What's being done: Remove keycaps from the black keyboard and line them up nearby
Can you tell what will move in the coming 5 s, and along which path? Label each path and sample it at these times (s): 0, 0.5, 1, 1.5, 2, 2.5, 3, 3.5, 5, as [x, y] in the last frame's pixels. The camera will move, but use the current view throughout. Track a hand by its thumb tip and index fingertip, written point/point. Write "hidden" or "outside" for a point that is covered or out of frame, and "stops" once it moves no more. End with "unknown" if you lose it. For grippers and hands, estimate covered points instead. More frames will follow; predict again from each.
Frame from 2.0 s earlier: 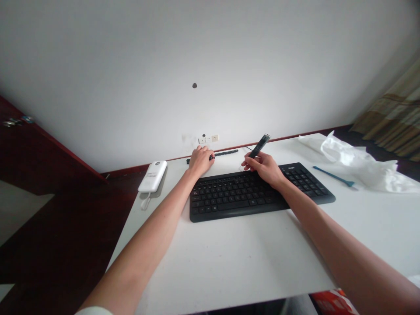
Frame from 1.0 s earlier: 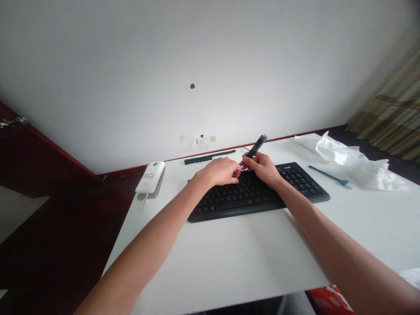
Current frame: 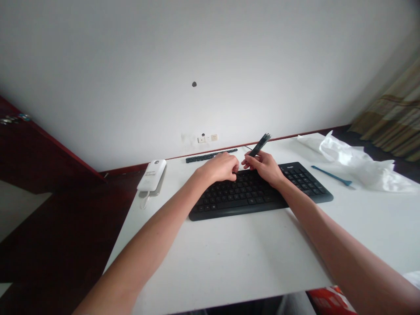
left hand: [232, 176]/[234, 176] [217, 165]/[219, 165] [215, 161]/[218, 162] [216, 159]/[217, 159] [217, 158]/[216, 162] [216, 159]/[216, 162] [217, 158]/[217, 162] [216, 159]/[217, 160] [253, 195]/[244, 178]

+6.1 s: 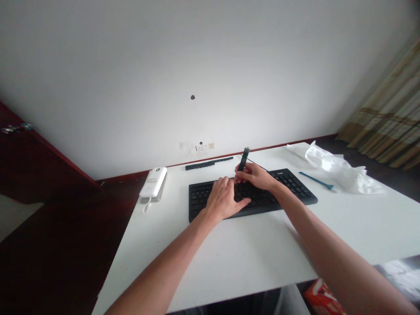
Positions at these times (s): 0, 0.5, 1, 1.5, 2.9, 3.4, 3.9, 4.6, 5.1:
black keycap puller with brush: [243, 162] [241, 164] [247, 164] [253, 158] [249, 161] [248, 163] [252, 163] stops
left hand: [249, 200]/[238, 184] [240, 192]/[239, 186] [238, 192]/[239, 185] [249, 196]/[241, 183] [259, 197]/[250, 190] [240, 189]/[237, 182] [241, 189]/[241, 184] [239, 187]/[240, 179] [234, 186]/[235, 183]
right hand: [236, 174]/[236, 173] [237, 178]/[235, 179] [240, 176]/[239, 175] [242, 166]/[242, 165] [242, 173]/[241, 172] [242, 176]/[241, 175] [245, 175]/[244, 177] [247, 169]/[245, 168] [247, 171]/[246, 171]

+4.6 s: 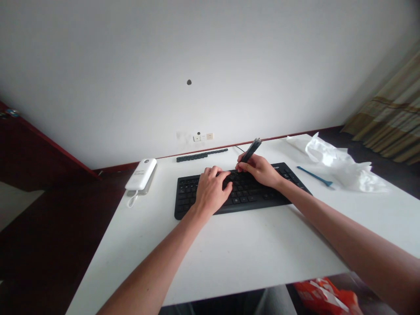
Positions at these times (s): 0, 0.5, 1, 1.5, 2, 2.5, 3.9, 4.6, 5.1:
black keycap puller with brush: [249, 153] [248, 154] [248, 153] [250, 152] [249, 153] [247, 153] [251, 156] [248, 161] [257, 149]
left hand: [230, 182]/[231, 174] [225, 181]/[226, 178] [225, 180]/[225, 180] [235, 181]/[235, 175] [245, 184]/[240, 176] [241, 184]/[241, 177] [240, 185]/[243, 178] [239, 183]/[241, 180] [247, 184]/[243, 175]
right hand: [239, 164]/[238, 162] [238, 166]/[238, 165] [238, 166]/[239, 165] [239, 165]/[239, 163] [240, 165]/[240, 163] [239, 166]/[239, 165] [243, 169]/[241, 169] [240, 174]/[238, 173] [245, 161]/[246, 160]

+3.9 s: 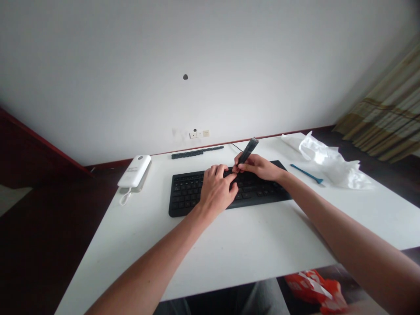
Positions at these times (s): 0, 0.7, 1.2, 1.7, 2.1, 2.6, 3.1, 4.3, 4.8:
black keycap puller with brush: [246, 154] [243, 159] [252, 146] [248, 149] [247, 149] [245, 156] [249, 152] [246, 154] [250, 147]
right hand: [238, 167]/[236, 166] [235, 172]/[233, 171] [240, 158]/[241, 157] [239, 163]/[239, 161] [239, 165]/[238, 163] [240, 170]/[237, 170] [244, 168]/[240, 167] [240, 168]/[238, 166] [242, 159]/[241, 157]

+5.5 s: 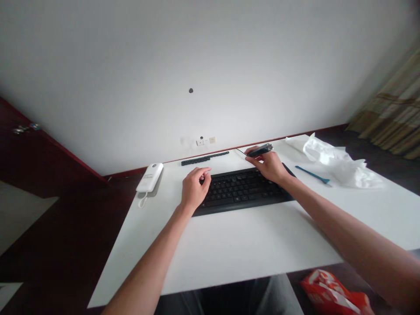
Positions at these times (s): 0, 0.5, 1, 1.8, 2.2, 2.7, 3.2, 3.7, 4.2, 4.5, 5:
black keycap puller with brush: [259, 151] [218, 186] [194, 166] stops
black keycap: hidden hidden hidden [235, 158] [215, 165] [216, 167] [217, 167] [219, 161] [220, 161] [221, 157] [220, 155]
left hand: [208, 174]/[212, 170] [221, 174]/[224, 170] [193, 166]/[200, 161] [193, 166]/[199, 168] stops
right hand: [246, 157]/[245, 155] [229, 176]/[218, 170] [226, 182]/[224, 178] [235, 158]/[235, 158] [217, 166]/[214, 165] [221, 167]/[216, 162] [218, 169]/[215, 167] [221, 163]/[217, 158] [223, 164]/[221, 161] [223, 158]/[219, 156] [222, 158]/[222, 154]

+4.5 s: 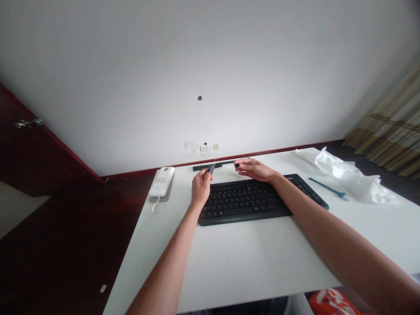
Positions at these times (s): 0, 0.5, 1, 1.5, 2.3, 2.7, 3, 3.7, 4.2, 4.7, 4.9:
black keycap: [238, 165] [237, 163] [233, 173] [232, 174] [229, 170] [225, 166] stops
right hand: [241, 167]/[235, 164] [240, 166]/[237, 162] [234, 175]/[231, 172] [235, 176]/[232, 172] [233, 171]/[229, 172] [229, 168]/[227, 167] [231, 169]/[229, 166] [228, 168]/[227, 166] [228, 168]/[230, 168] stops

